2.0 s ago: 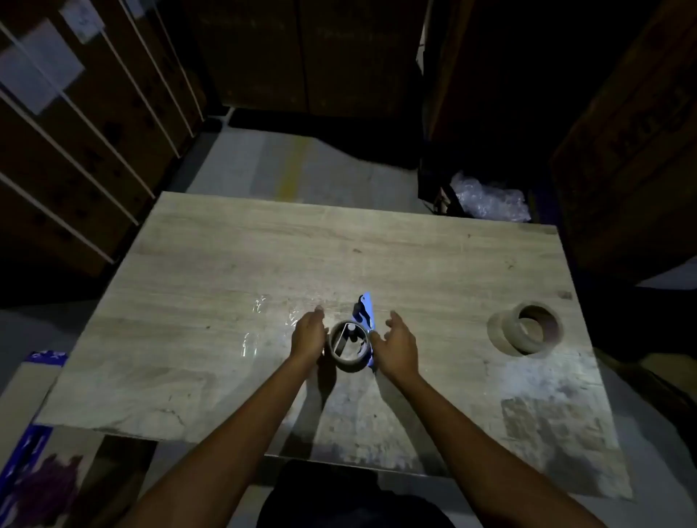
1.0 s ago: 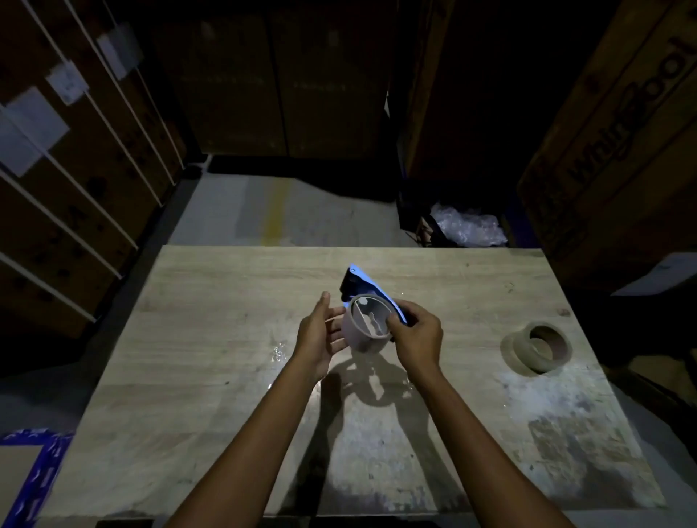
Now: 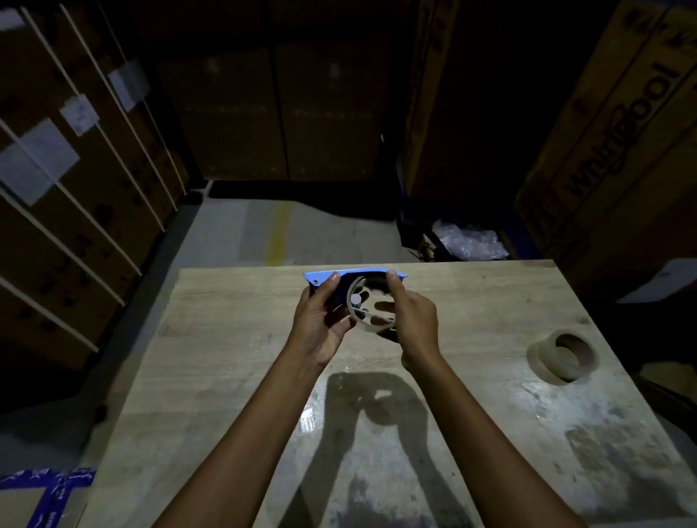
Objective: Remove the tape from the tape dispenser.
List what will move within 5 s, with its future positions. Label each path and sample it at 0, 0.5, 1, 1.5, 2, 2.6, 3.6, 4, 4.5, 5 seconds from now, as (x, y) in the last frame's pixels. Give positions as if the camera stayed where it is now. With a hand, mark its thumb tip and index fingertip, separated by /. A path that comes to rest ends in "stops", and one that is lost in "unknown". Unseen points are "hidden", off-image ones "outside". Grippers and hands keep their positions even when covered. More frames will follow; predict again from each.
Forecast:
blue tape dispenser: (354, 292) (354, 276) (354, 283) (359, 292) (363, 284) (407, 286) (468, 290) (452, 275) (414, 304) (384, 324)
nearly empty tape roll: (372, 303) (385, 286) (383, 297) (383, 308) (393, 305) (433, 311) (493, 325) (488, 297) (446, 318) (422, 331)
left hand: (345, 279)/(346, 280) (341, 281)/(347, 276) (346, 285)/(352, 283) (346, 285)/(347, 289) (356, 270)/(356, 276) (372, 250)/(392, 266) (468, 289)/(460, 263) (480, 274)/(439, 266) (424, 308)/(424, 304) (390, 344)/(383, 329)
right hand: (393, 273)/(377, 288) (411, 268)/(395, 284) (410, 277)/(395, 298) (398, 280)/(382, 293) (382, 299)/(422, 252) (423, 286)/(420, 286) (474, 289)/(452, 298) (477, 280)/(465, 289) (421, 328)/(450, 287) (402, 334)/(438, 298)

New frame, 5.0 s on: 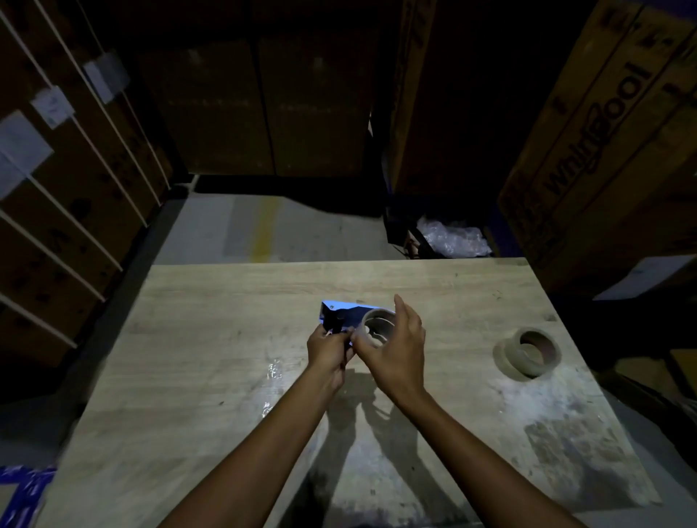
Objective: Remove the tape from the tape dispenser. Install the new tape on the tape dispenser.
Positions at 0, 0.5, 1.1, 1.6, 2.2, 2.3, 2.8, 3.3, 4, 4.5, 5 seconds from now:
blue tape dispenser: (348, 321) (336, 354) (331, 365) (334, 364) (336, 373) stops
nearly empty tape roll: (377, 329) (349, 365) (336, 377) (343, 360) (421, 313) (439, 310) (488, 304) (481, 315) stops
left hand: (350, 342)/(346, 327) (335, 369)/(337, 359) (325, 378)/(329, 379) (327, 347)/(334, 363) (396, 304)/(402, 302) (417, 301)/(421, 297) (473, 296)/(477, 292) (474, 308)/(474, 301) (446, 316)/(444, 304) (423, 306)/(431, 314) (509, 311)/(517, 321)
right hand: (357, 332)/(396, 296) (329, 373)/(346, 357) (316, 376)/(333, 367) (321, 372)/(348, 330) (408, 327)/(445, 293) (429, 324)/(466, 290) (483, 313)/(509, 290) (484, 327)/(502, 305) (467, 331)/(493, 305) (448, 338)/(481, 309) (523, 352)/(558, 333)

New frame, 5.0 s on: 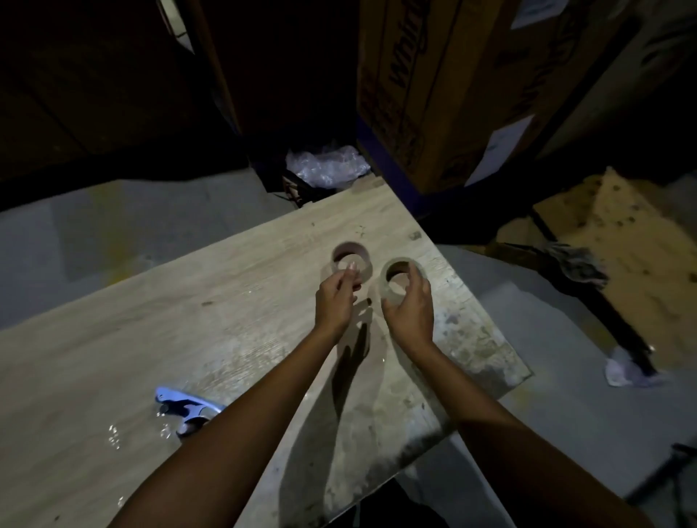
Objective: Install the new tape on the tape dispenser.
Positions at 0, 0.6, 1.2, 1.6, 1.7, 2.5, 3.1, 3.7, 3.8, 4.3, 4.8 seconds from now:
blue tape dispenser: (190, 412) (190, 412) (190, 412) (190, 412) (190, 412) (190, 412) (190, 412) (186, 406) (180, 406) (180, 407) (170, 416)
full clear tape roll: (402, 281) (400, 285) (364, 285) (283, 306) (263, 313) (171, 367) (182, 436) (201, 426) (205, 422) (206, 413) (203, 423)
left hand: (352, 265)/(365, 272) (389, 262)/(391, 273) (337, 287)/(338, 271) (246, 314)/(242, 297) (216, 324)/(216, 309) (89, 405)/(97, 399) (128, 472)/(129, 464) (137, 458)/(138, 450) (141, 452)/(143, 445) (149, 444)/(147, 434) (153, 444)/(148, 436)
right hand: (383, 298)/(412, 264) (392, 300)/(419, 263) (353, 306)/(362, 285) (263, 319)/(274, 318) (239, 328)/(253, 327) (110, 418)/(147, 398) (124, 526)/(147, 479) (207, 425)/(207, 412) (207, 422)/(204, 404) (216, 427)/(195, 430) (195, 421)/(189, 444)

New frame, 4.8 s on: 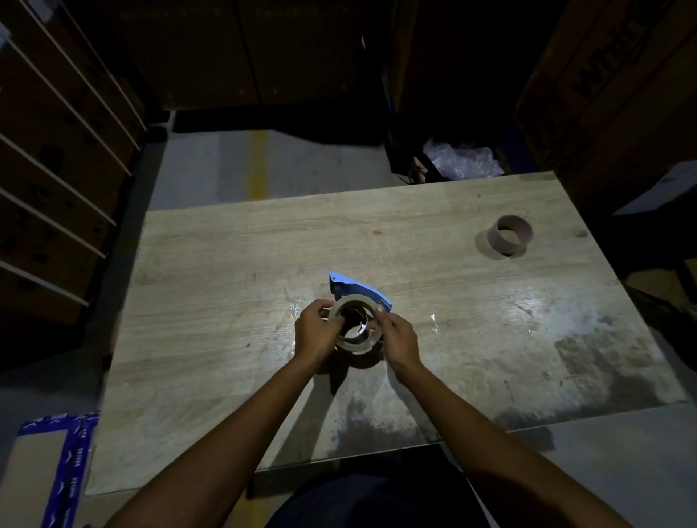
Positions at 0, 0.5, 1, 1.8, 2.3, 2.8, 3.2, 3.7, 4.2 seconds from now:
blue tape dispenser: (358, 298) (352, 300) (369, 289) (409, 238) (403, 235) (383, 237) (373, 266) (337, 308) (342, 304)
full clear tape roll: (355, 323) (322, 329) (332, 309) (386, 259) (392, 260) (377, 266) (372, 295) (362, 321) (359, 324)
left hand: (344, 313)/(340, 307) (308, 314)/(315, 314) (323, 302)/(328, 299) (378, 242)/(365, 247) (393, 224)/(393, 240) (375, 236)/(380, 253) (361, 275)/(375, 277) (348, 306)/(351, 297) (350, 301)/(347, 301)
right hand: (380, 307)/(367, 325) (372, 300)/(367, 290) (391, 295)/(390, 294) (420, 241)/(421, 243) (424, 237)/(417, 246) (406, 233)/(400, 245) (398, 276)/(386, 284) (362, 308)/(358, 295) (365, 320)/(361, 313)

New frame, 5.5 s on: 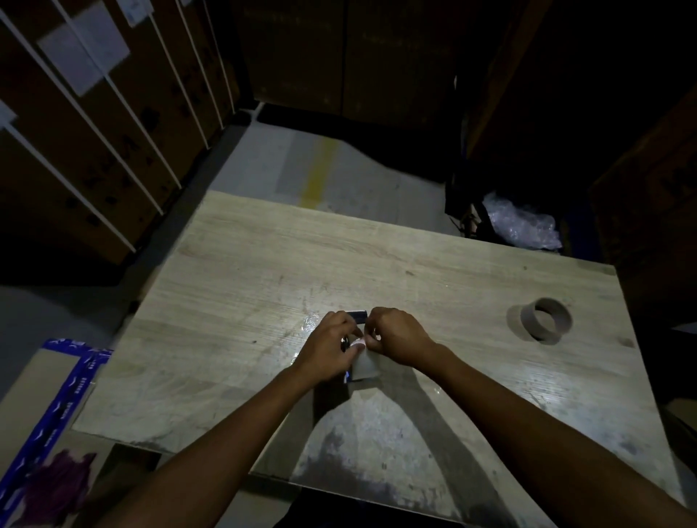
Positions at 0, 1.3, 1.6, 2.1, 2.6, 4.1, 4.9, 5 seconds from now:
blue tape dispenser: (355, 332) (356, 330) (357, 330) (358, 329) (358, 328) (359, 281) (415, 296) (419, 296)
full clear tape roll: (363, 359) (352, 365) (353, 363) (353, 363) (352, 357) (359, 322) (402, 346) (407, 347)
left hand: (362, 342)/(356, 340) (353, 328)/(355, 331) (354, 321)/(356, 325) (352, 318)/(351, 333) (351, 321)/(357, 327) (355, 232)/(388, 263) (410, 242)/(450, 282) (410, 239)/(452, 283)
right hand: (366, 333)/(372, 335) (360, 336)/(362, 336) (362, 331)/(370, 339) (363, 327)/(368, 334) (366, 319)/(370, 324) (381, 230)/(383, 239) (440, 203)/(439, 209) (443, 205)/(442, 210)

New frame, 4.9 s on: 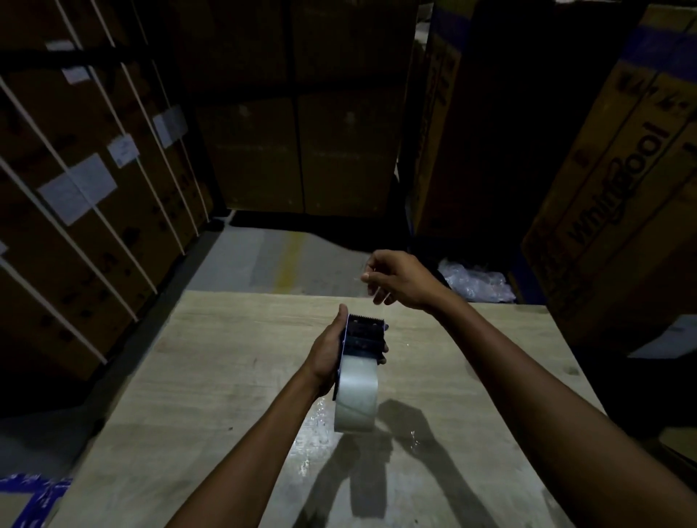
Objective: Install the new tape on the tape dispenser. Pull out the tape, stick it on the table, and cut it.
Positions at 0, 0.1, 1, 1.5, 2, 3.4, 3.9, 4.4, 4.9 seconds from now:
blue tape dispenser: (360, 348) (364, 347) (365, 326) (347, 302) (344, 297) (457, 392) (469, 411) (491, 490) outside
full clear tape roll: (356, 394) (360, 393) (371, 375) (360, 349) (359, 339) (491, 410) (504, 432) (523, 526) outside
left hand: (348, 304)/(387, 333) (347, 302)/(389, 334) (352, 281)/(364, 285) (325, 259)/(343, 282) (305, 261)/(340, 271) (383, 396)/(387, 391) (410, 411)/(418, 413) (429, 458)/(432, 455) outside
right hand: (366, 272)/(366, 277) (368, 273)/(369, 277) (363, 299)/(358, 299) (350, 293)/(338, 320) (356, 309)/(331, 329) (464, 373)/(465, 380) (470, 407)/(472, 388) (494, 489)/(496, 472) outside

